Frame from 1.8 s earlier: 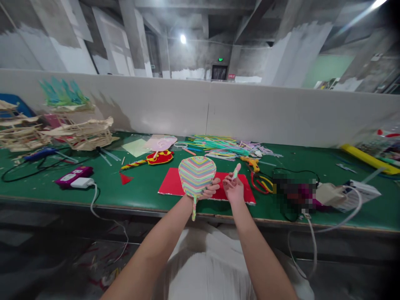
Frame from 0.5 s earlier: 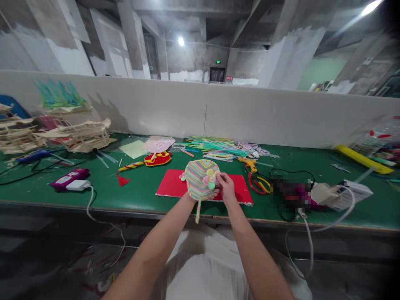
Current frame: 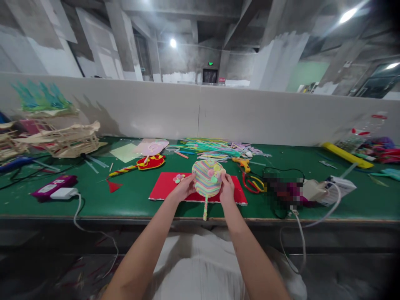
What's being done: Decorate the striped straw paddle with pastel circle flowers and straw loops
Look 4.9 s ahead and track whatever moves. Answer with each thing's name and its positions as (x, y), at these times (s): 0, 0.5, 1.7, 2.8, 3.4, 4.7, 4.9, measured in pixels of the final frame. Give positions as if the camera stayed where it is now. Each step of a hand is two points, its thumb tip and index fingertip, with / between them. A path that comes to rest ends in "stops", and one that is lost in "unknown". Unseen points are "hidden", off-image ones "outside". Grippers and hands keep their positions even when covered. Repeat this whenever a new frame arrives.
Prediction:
striped straw paddle: (207, 178) (197, 167) (191, 162) (201, 174) (201, 178) (202, 183) (202, 184)
large pastel circle flower: (216, 174) (225, 173) (210, 192) (229, 171) (202, 170) (203, 176) (203, 178)
left hand: (195, 173)/(198, 176) (186, 166)/(187, 167) (193, 162)/(193, 157) (195, 170)/(198, 169) (195, 169)/(201, 168) (198, 173)/(193, 164) (194, 172)/(194, 165)
right hand: (224, 174)/(223, 174) (227, 175)/(226, 170) (210, 184)/(209, 185) (230, 174)/(229, 174) (208, 170)/(210, 175) (212, 173)/(214, 168) (210, 174)/(212, 170)

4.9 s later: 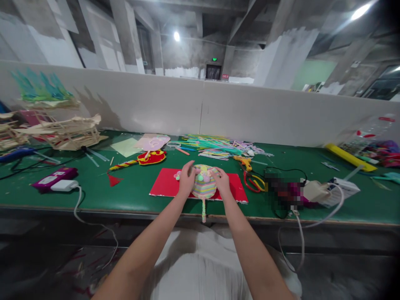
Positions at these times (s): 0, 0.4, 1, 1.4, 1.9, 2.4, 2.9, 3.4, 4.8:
large pastel circle flower: (204, 175) hidden hidden hidden hidden (203, 179) (203, 179) (216, 171) hidden
small pastel circle flower: (178, 176) (178, 176) (178, 176) (178, 176) (178, 176) (181, 173) (184, 170) (197, 174) (202, 173)
left hand: (196, 169)/(195, 162) (208, 179)/(210, 170) (208, 181)/(211, 175) (207, 181)/(209, 175) (209, 182)/(211, 176) (184, 168)/(187, 166) (185, 170)/(183, 169) (198, 174)/(196, 172) (198, 175)/(194, 165)
right hand: (212, 172)/(213, 168) (211, 174)/(213, 170) (210, 176)/(211, 174) (212, 174)/(212, 174) (217, 174)/(215, 172) (215, 176)/(212, 166) (209, 179)/(210, 178) (223, 170)/(224, 170) (213, 175)/(213, 178)

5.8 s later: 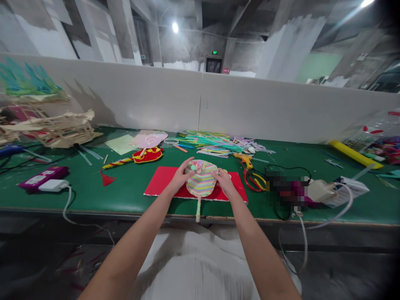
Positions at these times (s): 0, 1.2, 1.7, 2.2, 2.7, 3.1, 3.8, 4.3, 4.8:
striped straw paddle: (201, 179) (200, 181) (199, 181) (199, 180) (199, 181) (198, 182) (200, 182) (201, 182) (223, 156)
small pastel circle flower: (196, 167) (191, 168) (191, 168) (191, 169) (191, 170) (191, 170) (192, 170) (195, 170) (179, 161)
left hand: (195, 172)/(194, 158) (195, 171)/(192, 162) (194, 170)/(193, 166) (194, 170)/(192, 166) (193, 170)/(192, 167) (194, 170)/(191, 169) (187, 164)/(191, 164) (195, 171)/(194, 167) (176, 161)/(178, 159)
right hand: (211, 172)/(212, 172) (211, 173)/(212, 172) (210, 174)/(211, 172) (210, 174)/(210, 172) (209, 175)/(210, 172) (209, 174)/(209, 173) (211, 173)/(209, 172) (211, 173)/(210, 173) (224, 140)/(227, 138)

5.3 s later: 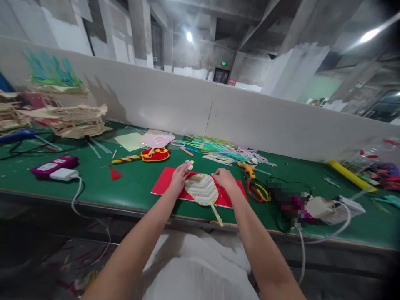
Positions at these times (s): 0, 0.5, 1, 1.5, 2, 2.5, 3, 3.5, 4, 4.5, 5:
large pastel circle flower: (233, 182) (233, 182) (231, 181) (229, 181) (224, 174) (218, 173) (218, 173) (208, 178) (212, 175) (207, 177) (207, 173)
small pastel circle flower: (189, 165) (192, 166) (188, 164) (195, 166) (198, 168) (189, 170) stops
left hand: (187, 164)/(187, 164) (189, 165)/(189, 166) (185, 163)/(187, 162) (194, 167)/(190, 164) (197, 169)/(195, 165) (188, 168)/(187, 165) (194, 175)/(191, 175) (198, 173)/(196, 174) (199, 172)/(200, 171) (202, 174)/(201, 171) (199, 171)/(199, 166)
right hand: (212, 175)/(214, 178) (209, 179)/(213, 183) (221, 177)/(222, 184) (231, 181)/(235, 183) (226, 173)/(229, 170) (223, 173)/(225, 170) (223, 172)/(225, 170) (213, 177)/(216, 176) (219, 173)/(221, 174) (215, 174)/(216, 173) (216, 173)/(214, 173)

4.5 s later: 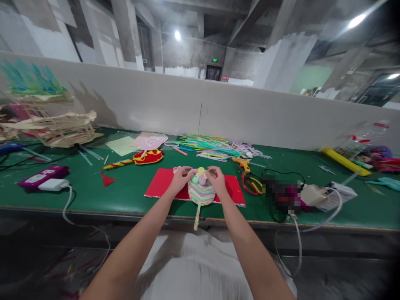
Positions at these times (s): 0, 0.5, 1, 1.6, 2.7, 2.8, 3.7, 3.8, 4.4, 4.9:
large pastel circle flower: (199, 176) (199, 171) (199, 169) (198, 168) (198, 175) stops

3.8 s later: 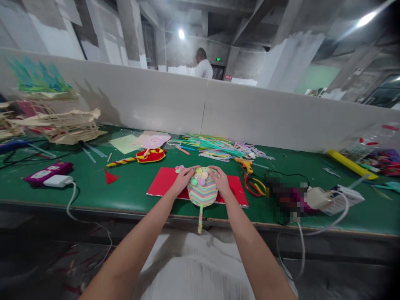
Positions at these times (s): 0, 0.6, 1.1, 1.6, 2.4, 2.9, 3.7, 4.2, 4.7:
left hand: (195, 170)/(200, 166) (195, 172)/(198, 168) (197, 173)/(198, 164) (193, 169)/(197, 166) (199, 177)/(199, 164) (196, 171)/(199, 164) (194, 170)/(196, 167) (197, 173)/(199, 170) (198, 174)/(202, 171)
right hand: (210, 171)/(209, 168) (206, 175)/(207, 169) (207, 174)/(209, 168) (209, 173)/(210, 167) (209, 173)/(211, 167) (208, 173)/(210, 167) (207, 175)/(208, 168) (208, 173)/(206, 175) (207, 175)/(208, 179)

